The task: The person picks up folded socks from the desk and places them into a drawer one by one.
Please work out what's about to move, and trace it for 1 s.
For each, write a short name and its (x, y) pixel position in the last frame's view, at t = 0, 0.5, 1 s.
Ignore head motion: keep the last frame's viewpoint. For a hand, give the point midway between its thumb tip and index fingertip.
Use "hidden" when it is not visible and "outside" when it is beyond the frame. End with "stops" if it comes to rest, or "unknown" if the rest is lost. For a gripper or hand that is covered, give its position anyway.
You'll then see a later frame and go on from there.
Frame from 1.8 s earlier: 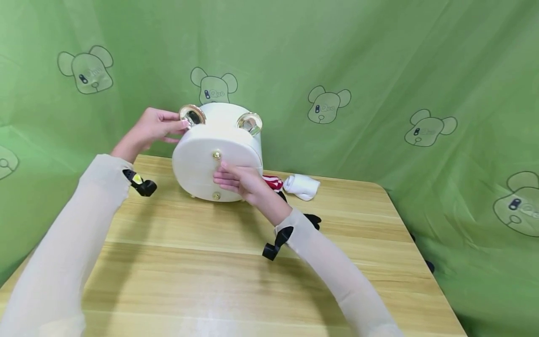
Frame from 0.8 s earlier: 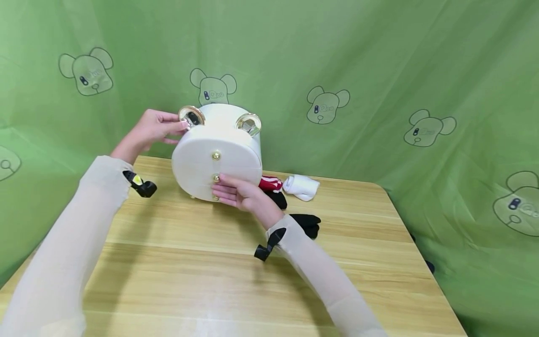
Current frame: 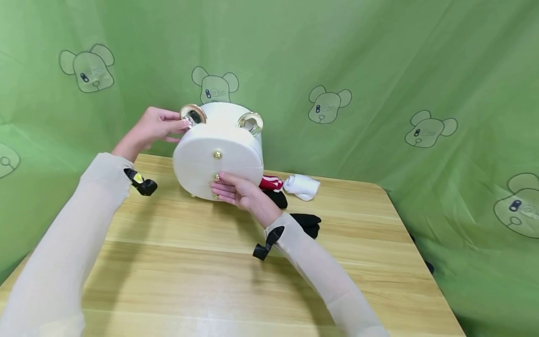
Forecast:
right hand: (231, 175) (230, 182) (228, 189)

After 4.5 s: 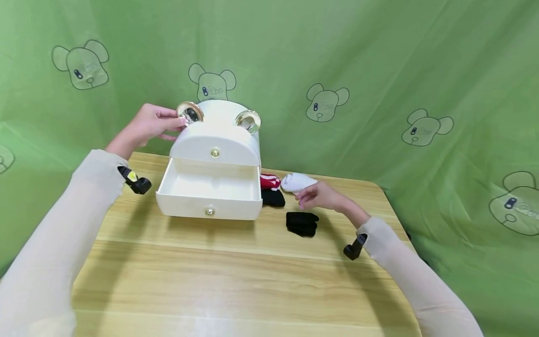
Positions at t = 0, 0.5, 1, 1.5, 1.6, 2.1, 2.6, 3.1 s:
folded black socks: (302, 224) (302, 224) (302, 224) (302, 224) (302, 224) (302, 224) (302, 225) (300, 210)
right hand: (312, 203) (312, 214) (311, 218) (311, 216) (310, 215) (309, 215) (311, 219) (309, 204)

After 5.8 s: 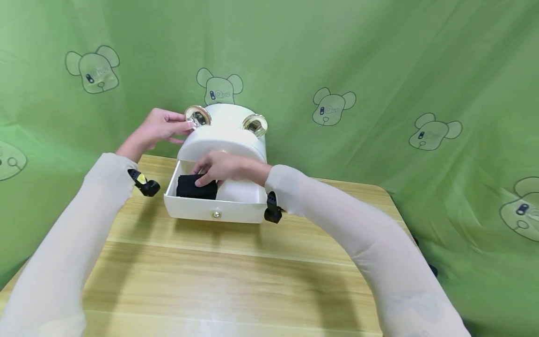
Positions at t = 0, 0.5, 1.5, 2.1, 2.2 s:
right hand: (208, 181) (210, 183) (215, 181) (220, 182) (222, 178)

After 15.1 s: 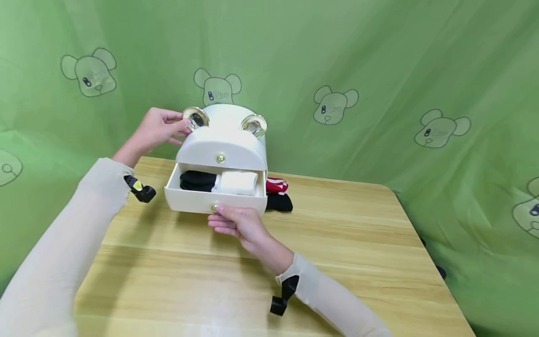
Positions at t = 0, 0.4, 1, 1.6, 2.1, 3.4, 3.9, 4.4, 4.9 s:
white drawer with gold knob: (216, 192) (218, 186) (219, 181) (221, 179) stops
right hand: (229, 209) (229, 199) (232, 188) (233, 182) (234, 181) (234, 180) (235, 182) (238, 196) (233, 196)

